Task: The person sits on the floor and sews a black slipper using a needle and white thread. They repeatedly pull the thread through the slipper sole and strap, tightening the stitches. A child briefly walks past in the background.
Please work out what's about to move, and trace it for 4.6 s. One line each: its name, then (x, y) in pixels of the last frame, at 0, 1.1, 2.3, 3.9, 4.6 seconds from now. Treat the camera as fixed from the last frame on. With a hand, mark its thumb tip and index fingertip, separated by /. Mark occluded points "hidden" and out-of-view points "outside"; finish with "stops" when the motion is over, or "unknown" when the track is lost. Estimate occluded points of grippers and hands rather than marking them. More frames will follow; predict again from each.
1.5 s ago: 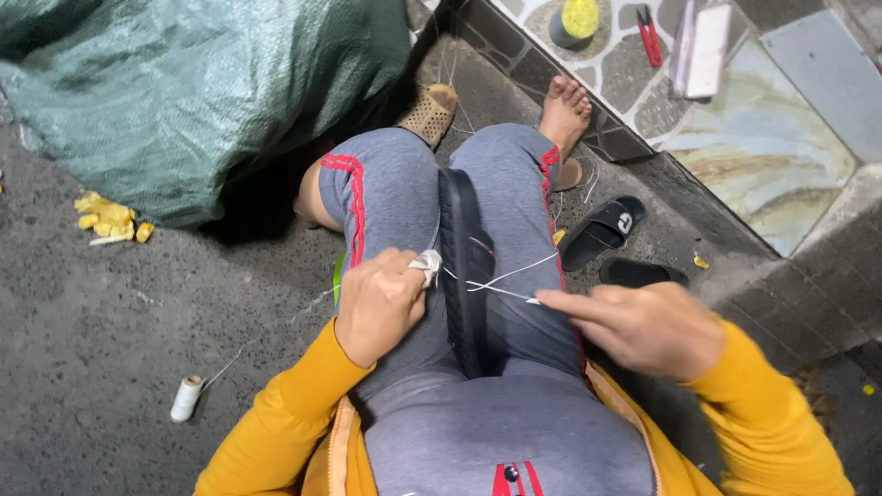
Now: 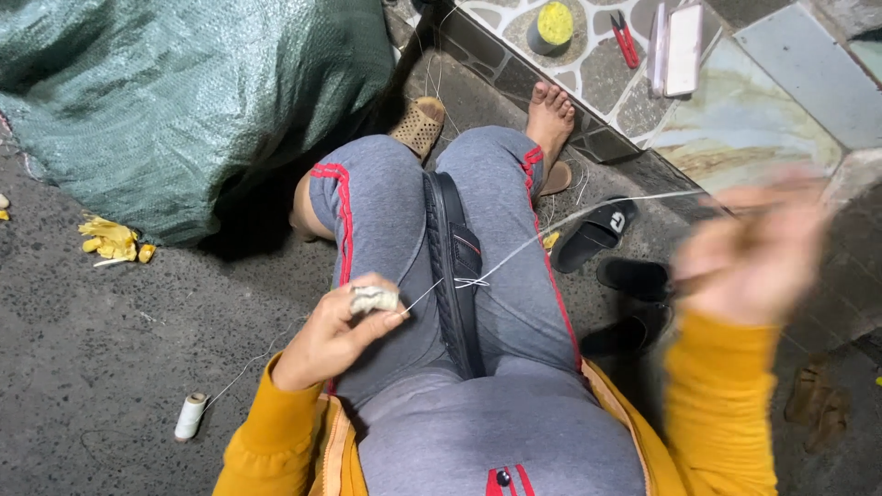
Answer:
wooden-handled sewing awl: (744, 227) (495, 292) (484, 285) (514, 305) (829, 304)
white thread: (499, 267) (462, 278) (443, 284) (493, 278) (491, 274)
left hand: (400, 314)/(403, 316) (435, 295)/(411, 188) (426, 311)/(417, 312) (459, 303)/(427, 318) (398, 293)/(359, 314)
right hand: (764, 227)/(767, 182) (493, 303)/(467, 278) (476, 293)/(460, 279) (515, 314)/(499, 304) (864, 245)/(873, 259)

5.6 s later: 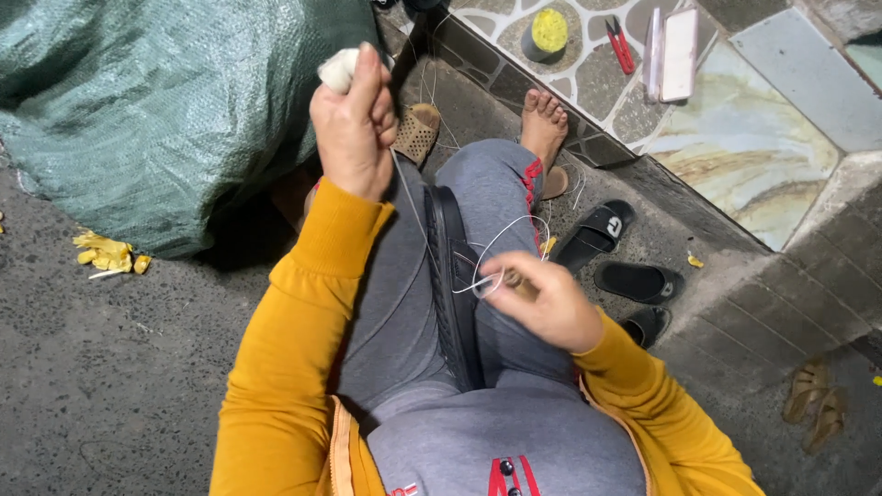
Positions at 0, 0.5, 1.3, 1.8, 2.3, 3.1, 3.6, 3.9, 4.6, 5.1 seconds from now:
wooden-handled sewing awl: (514, 280) (500, 294) (509, 291) (489, 293) (489, 298) (525, 287) (524, 302) (519, 307) (505, 319) (511, 317)
white thread: (480, 282) (466, 295) (467, 296) (463, 300) (434, 304) (474, 290) (476, 292) (483, 293) (473, 296) (473, 294)
left hand: (366, 51)/(381, 86) (440, 308)/(423, 198) (459, 324)/(442, 208) (455, 323)/(432, 250) (406, 334)/(401, 341) (429, 288)/(412, 299) (438, 283)/(412, 302) (456, 308)/(431, 324) (453, 314)/(419, 336) (449, 318)/(420, 339)
right hand: (497, 291)/(490, 271) (499, 306)/(468, 281) (500, 304)/(464, 284) (477, 305)/(464, 294) (481, 312)/(464, 297) (536, 306)/(497, 286) (528, 314)/(501, 297) (516, 314)/(500, 298) (502, 322)/(494, 313) (509, 323)/(501, 313)

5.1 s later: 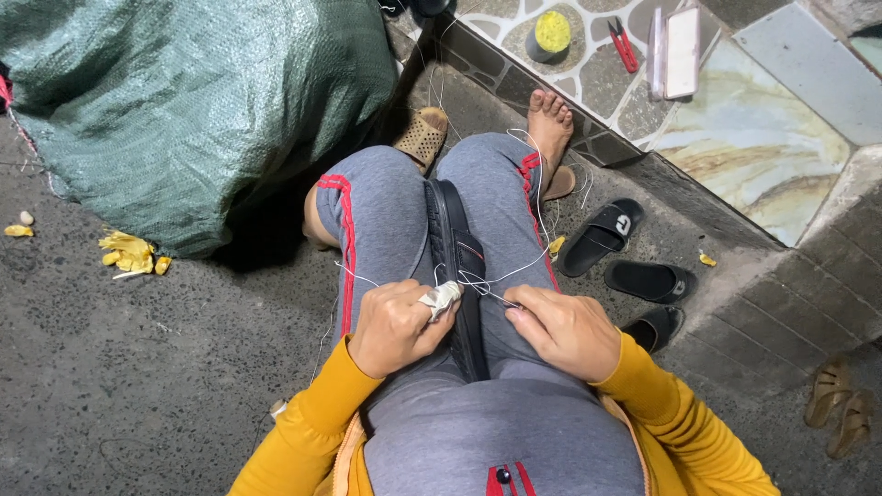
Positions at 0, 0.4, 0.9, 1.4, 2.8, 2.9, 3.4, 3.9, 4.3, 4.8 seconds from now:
black slipper: (455, 273) (457, 272) (457, 283) (456, 276) (461, 274) (465, 278) (456, 291) (456, 280) (469, 299) (458, 288)
wooden-handled sewing awl: (515, 306) (512, 301) (881, 153) (510, 264) (504, 250) (509, 241) (482, 240) (487, 230) (499, 247) (504, 254)
white thread: (477, 282) (480, 282) (490, 269) (477, 278) (435, 267) (442, 268) (454, 274) (452, 264) (471, 286) (465, 289)
left hand: (453, 304)/(425, 325) (455, 302)/(427, 323) (417, 296)/(392, 307) (402, 213)/(413, 230) (374, 223)/(337, 224) (373, 240)/(336, 261) (487, 348)/(426, 245) (479, 336)/(440, 318) (498, 377)/(455, 349) (429, 351)/(425, 355)
right hand: (514, 311)/(506, 302) (510, 308)/(501, 299) outside (494, 285)/(493, 272) (490, 267)/(484, 249) (484, 256)/(476, 232) (462, 256)/(470, 244) (463, 240)/(475, 242) (476, 260)/(489, 256) (472, 271)/(476, 256)

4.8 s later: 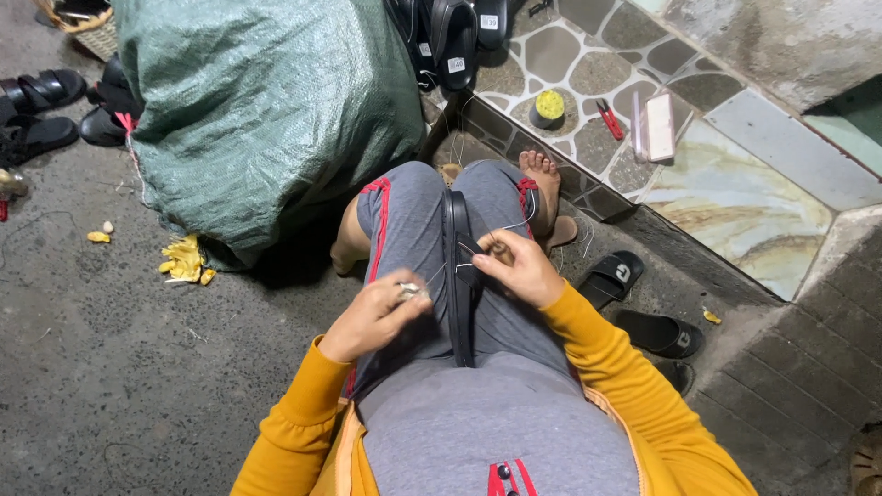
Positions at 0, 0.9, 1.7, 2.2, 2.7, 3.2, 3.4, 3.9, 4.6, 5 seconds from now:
black slipper: (459, 277) (448, 252) (449, 245) (453, 246) (450, 247) (447, 252) (448, 251) (449, 248) (455, 257) (450, 243)
wooden-handled sewing awl: (499, 249) (509, 257) (503, 253) (507, 250) (516, 225) (486, 257) (486, 256) stops
white thread: (463, 266) (457, 263) (458, 259) (464, 257) (464, 251) (462, 261) (463, 260) (464, 260) (441, 270) (442, 240)
left hand: (427, 300)/(424, 309) (418, 205)/(418, 209) (430, 241)/(435, 274) (447, 205)/(415, 243) (382, 220)/(391, 230) (448, 291)/(431, 191) (450, 290)/(437, 188) (458, 283)/(440, 188) (424, 283)/(409, 295) (432, 260)/(435, 258)
right hand: (471, 261)/(475, 250) (489, 281)/(482, 277) (478, 277)/(472, 279) (484, 276)/(478, 279) (496, 258)/(482, 224) (487, 266)/(459, 248) (491, 267)/(460, 249) (485, 261)/(461, 252) stops

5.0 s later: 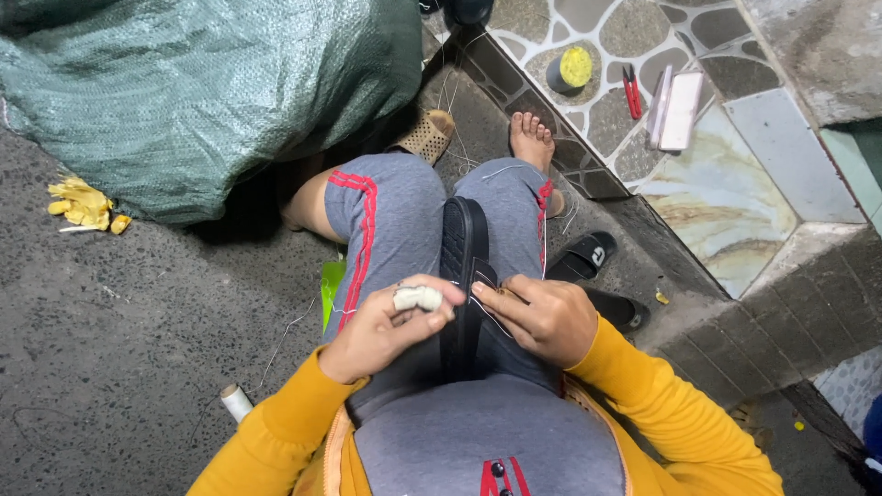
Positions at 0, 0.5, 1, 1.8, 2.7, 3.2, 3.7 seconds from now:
wooden-handled sewing awl: (504, 293) (508, 291) (529, 313) (508, 305) (559, 291) (604, 272) (518, 282)
white thread: (460, 291) (456, 290) (496, 313) (484, 310) (492, 299) (513, 281) (478, 295)
left hand: (446, 317)/(449, 313) (456, 297)/(448, 292) (428, 268)/(416, 287) (459, 314)/(425, 330) (453, 313)/(420, 331) (448, 311)/(424, 304) (421, 276)/(430, 282)
right hand: (495, 309)/(478, 294) (503, 308)/(480, 291) (540, 325)/(507, 299) (512, 315)/(502, 303) (544, 304)/(524, 288) (610, 266)/(584, 248) (498, 300)/(497, 271)

